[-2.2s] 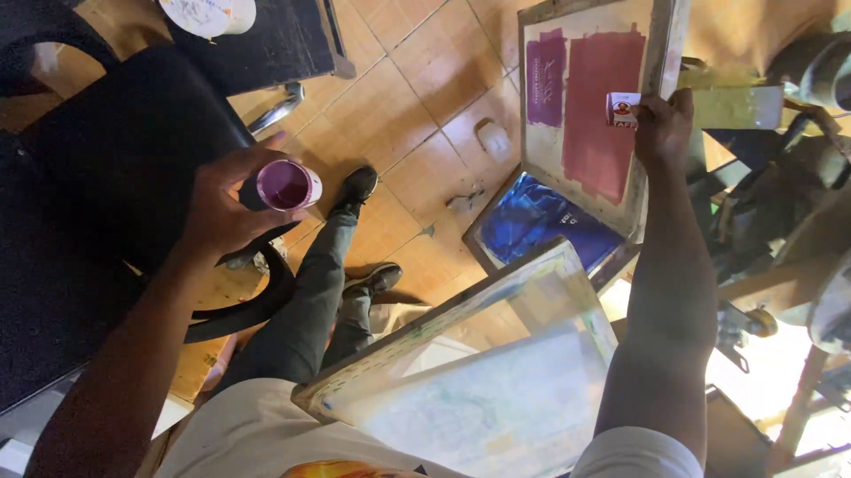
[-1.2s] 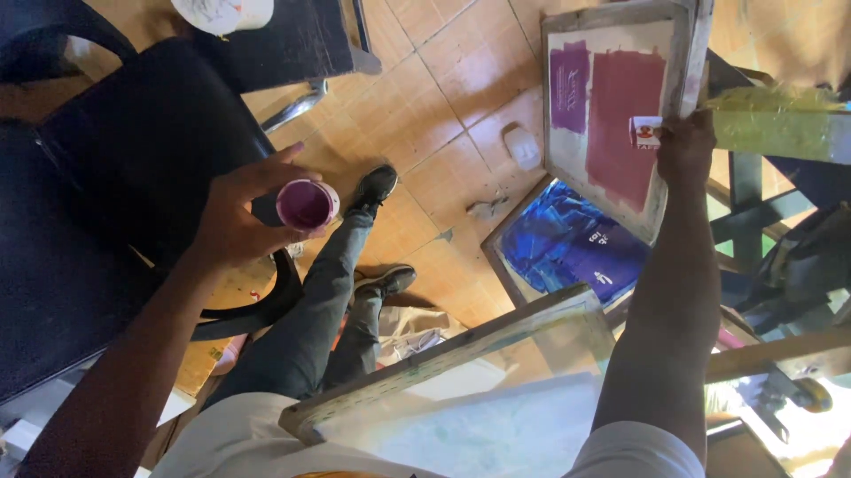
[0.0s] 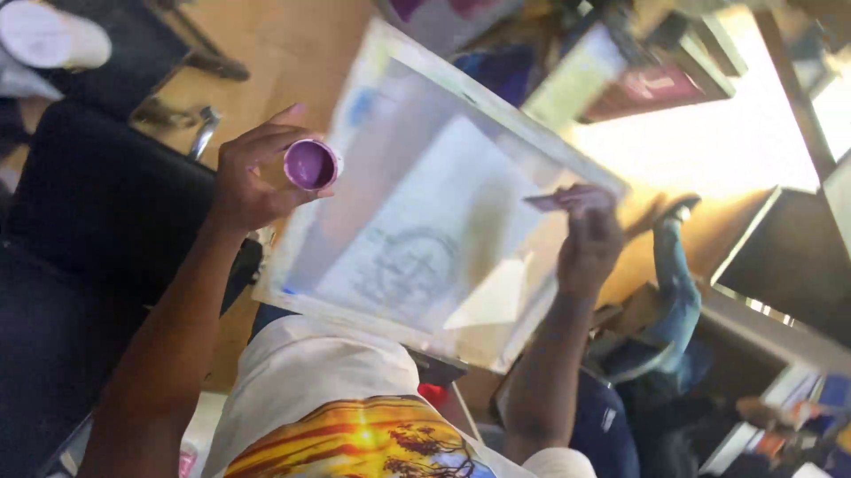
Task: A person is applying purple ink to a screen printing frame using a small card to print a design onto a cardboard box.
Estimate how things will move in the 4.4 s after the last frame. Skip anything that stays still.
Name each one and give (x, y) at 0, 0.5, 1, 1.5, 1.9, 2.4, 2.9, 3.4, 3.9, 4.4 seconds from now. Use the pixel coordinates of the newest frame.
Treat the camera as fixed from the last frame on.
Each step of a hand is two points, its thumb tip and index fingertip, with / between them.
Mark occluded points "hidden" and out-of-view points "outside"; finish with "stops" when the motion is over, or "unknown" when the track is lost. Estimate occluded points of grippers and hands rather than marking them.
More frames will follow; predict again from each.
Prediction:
small white cup of purple ink: (310, 165) (388, 226) (325, 183) (331, 171) (337, 155) (350, 155) (354, 142) (359, 149) (359, 146) (367, 161)
small printed plastic card: (552, 200) (543, 310) (544, 298) (529, 327) (496, 336) (496, 346) (486, 343) (499, 349) (507, 354) (517, 350)
large wooden frame with translucent mesh screen: (432, 206) (441, 188) (442, 181) (445, 189) (432, 200) (442, 210) (438, 203) (447, 203) (454, 204) (456, 213)
left hand: (334, 193)/(315, 141) (404, 252)/(389, 216) (341, 213)/(327, 178) (344, 206)/(335, 170) (346, 188)/(338, 155) (363, 190)/(357, 155) (361, 172)/(362, 140) (365, 181)/(363, 150) (368, 178)/(367, 144) (372, 191)/(368, 157)
right hand: (560, 188)/(567, 207) (548, 316)/(550, 321) (545, 308)/(542, 306) (527, 333)/(525, 331) (497, 344)/(493, 345) (494, 353)/(491, 355) (484, 350)/(482, 354) (498, 356)/(496, 360) (505, 361)/(505, 369) (517, 356)/(516, 362)

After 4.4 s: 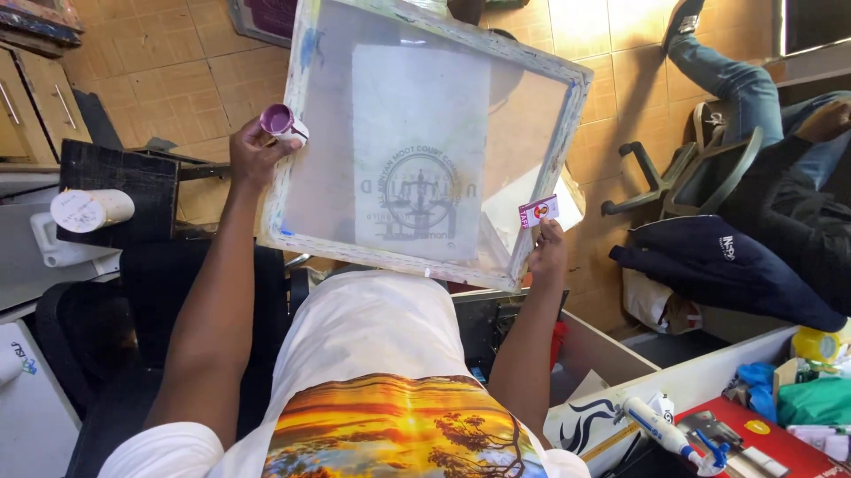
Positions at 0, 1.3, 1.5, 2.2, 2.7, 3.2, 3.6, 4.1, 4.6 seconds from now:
small white cup of purple ink: (283, 125) (252, 115) (233, 107) (182, 103) (225, 136) (236, 180) (243, 175) (304, 149) (322, 139)
small printed plastic card: (539, 211) (622, 198) (640, 202) (704, 214) (758, 217) (786, 236) (771, 220) (608, 190) (567, 209)
large wooden frame with translucent mesh screen: (423, 143) (454, 109) (453, 106) (456, 114) (489, 118) (507, 120) (498, 121) (465, 128) (445, 151)
left hand: (303, 145)/(284, 122) (282, 140)/(252, 105) (261, 134)/(235, 93) (226, 148)/(183, 77) (267, 184)/(222, 89) (276, 227)/(238, 125) (290, 215)/(247, 133) (326, 171)/(304, 141) (340, 161)/(324, 130)
right hand: (542, 216)/(544, 223) (627, 206)/(624, 200) (639, 212)/(637, 194) (698, 227)/(699, 240) (750, 230)/(750, 227) (789, 244)/(787, 240) (765, 233)/(759, 231) (610, 204)/(613, 194) (570, 214)/(576, 214)

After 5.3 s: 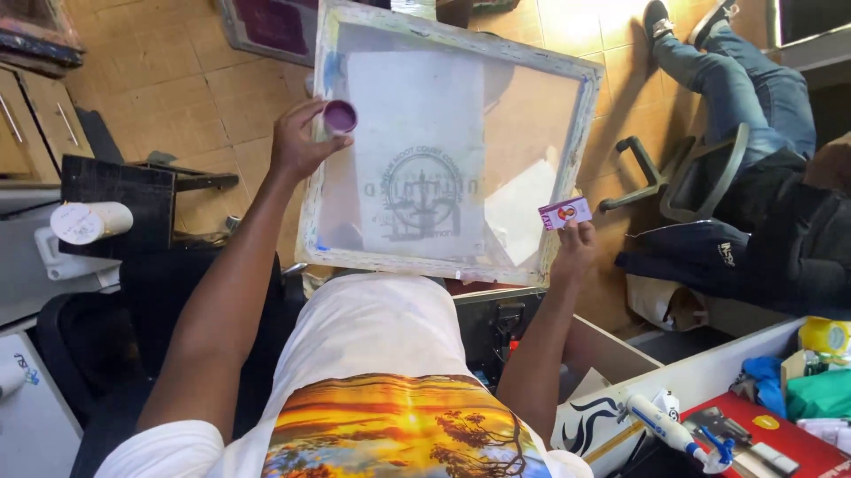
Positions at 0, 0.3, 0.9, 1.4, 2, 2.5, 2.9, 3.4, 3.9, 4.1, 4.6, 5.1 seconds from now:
small white cup of purple ink: (335, 119) (398, 80) (447, 60) (451, 48) (465, 50) (465, 51) (468, 54) (456, 51) (397, 32) (378, 24) (428, 42) (465, 54)
small printed plastic card: (565, 212) (541, 215) (528, 212) (522, 206) (526, 203) (525, 198) (526, 194) (520, 190) (508, 180) (502, 178) (507, 182) (518, 187)
left hand: (348, 143)/(329, 110) (399, 104)/(402, 60) (435, 77)/(453, 40) (432, 60)/(454, 26) (444, 60)/(469, 28) (442, 60)/(470, 34) (446, 61)/(472, 31) (435, 59)/(461, 29) (380, 46)/(400, 13) (358, 40)/outside (409, 53)/(428, 33) (443, 58)/(470, 28)
right hand: (570, 215)/(571, 219) (550, 221)/(548, 227) (537, 217)/(535, 226) (532, 211)/(532, 220) (536, 209)/(535, 215) (535, 204)/(535, 213) (537, 199)/(539, 212) (531, 195)/(529, 202) (518, 185)/(518, 189) (513, 182)/(513, 186) (519, 187)/(520, 195) (527, 192)/(529, 200)

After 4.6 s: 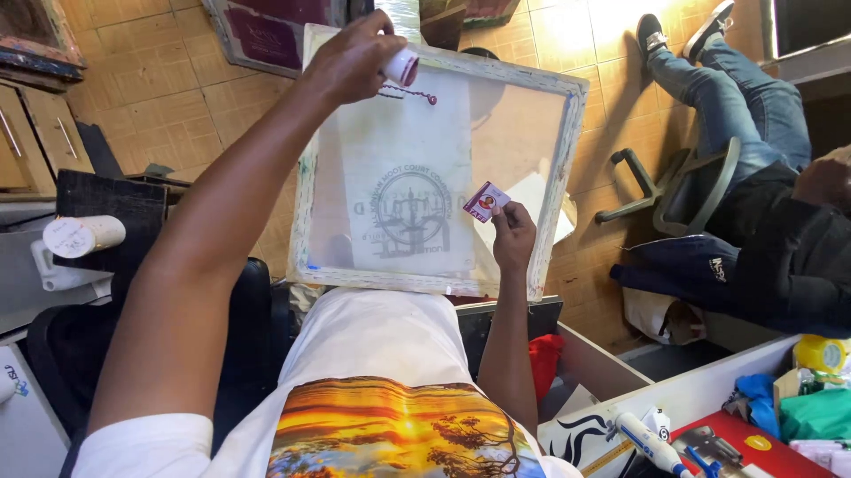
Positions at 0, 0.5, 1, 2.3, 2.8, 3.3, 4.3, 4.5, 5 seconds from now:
small white cup of purple ink: (400, 66) (438, 77) (377, 65) (357, 49) (352, 53) (364, 60) (356, 62) (313, 121) (303, 232)
small printed plastic card: (485, 202) (496, 206) (476, 174) (396, 48) (405, 69) (407, 61) (428, 84) (417, 94) (372, 86)
left hand: (381, 77)/(399, 58) (416, 82)/(442, 53) (364, 76)/(377, 44) (366, 75)/(347, 22) (369, 79)/(342, 31) (382, 87)/(355, 39) (378, 89)/(344, 43) (341, 139)/(311, 102) (323, 246)/(306, 217)
right hand: (496, 207)/(498, 214) (505, 211)/(507, 219) (486, 180)/(487, 182) (405, 57)/(401, 46) (412, 74)/(411, 65) (417, 64)/(411, 57) (435, 87)/(433, 79) (431, 99)/(421, 86) (383, 86)/(375, 93)

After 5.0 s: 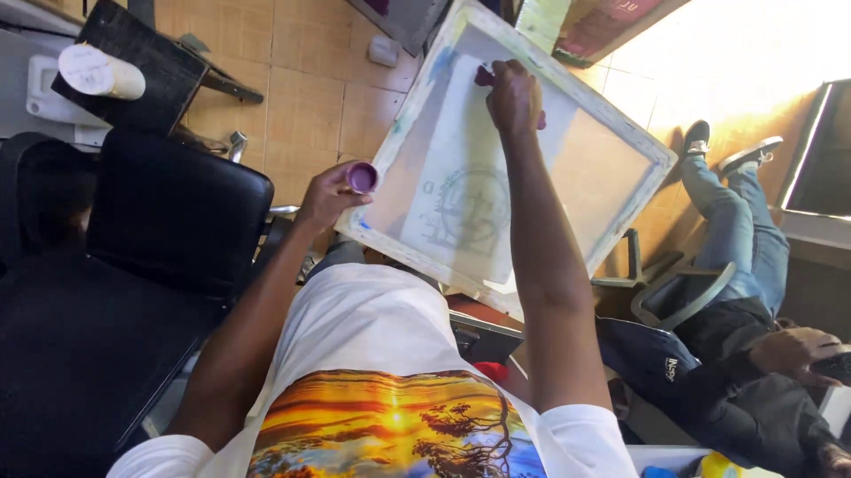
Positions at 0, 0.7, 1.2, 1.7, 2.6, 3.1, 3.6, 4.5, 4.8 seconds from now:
small printed plastic card: (488, 73) (481, 64) (477, 57) (392, 217) (479, 84) (496, 91) (511, 97) (525, 94) (483, 155)
large wooden frame with translucent mesh screen: (499, 166) (494, 161) (486, 159) (487, 157) (487, 156) (488, 154) (485, 162) stops
left hand: (373, 202)/(367, 166) (361, 200)/(360, 162) (363, 200)/(361, 162) (364, 195)/(363, 162) (375, 181)/(363, 149) (379, 178)/(362, 149) stops
right hand: (497, 78)/(487, 81) (436, 203)/(438, 188) (493, 71)/(474, 62) (410, 238)/(391, 212) (479, 71)/(473, 96) (475, 191)/(474, 181) (523, 112)/(507, 100) (521, 86)/(527, 103) (491, 164)/(486, 158)

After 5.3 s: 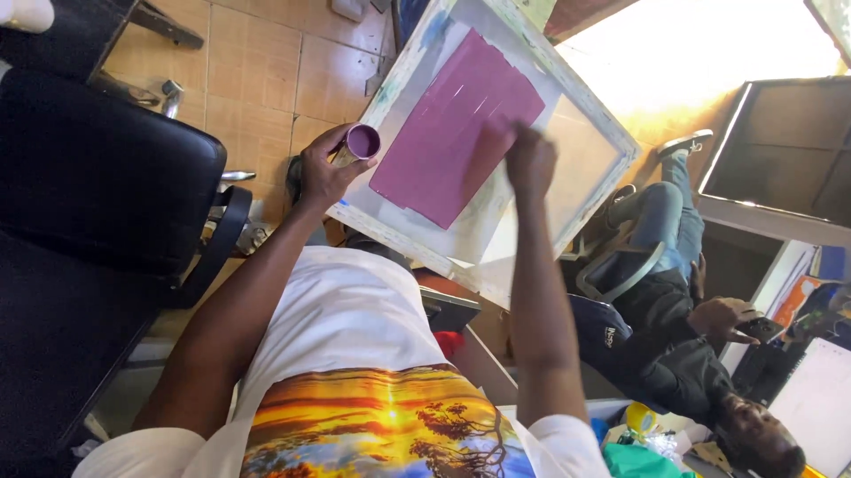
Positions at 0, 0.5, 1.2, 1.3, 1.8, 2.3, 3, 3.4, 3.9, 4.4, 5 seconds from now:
small printed plastic card: (504, 125) (497, 122) (531, 96) (532, 87) (423, 229) (516, 62) (481, 117) (467, 91) (478, 80) (421, 107) (474, 28)
large wooden frame with translucent mesh screen: (479, 139) (476, 143) (473, 148) (472, 148) (475, 146) (472, 148) (471, 148) (463, 147) stops
right hand: (517, 139)/(508, 122) (512, 134)/(499, 122) (545, 111)/(530, 104) (549, 105)/(535, 95) (432, 252)/(424, 228) (528, 59)/(526, 84) (493, 126)/(483, 109) (486, 108)/(483, 90) (483, 95)/(469, 77) (435, 115)/(423, 120) (487, 26)/(473, 19)

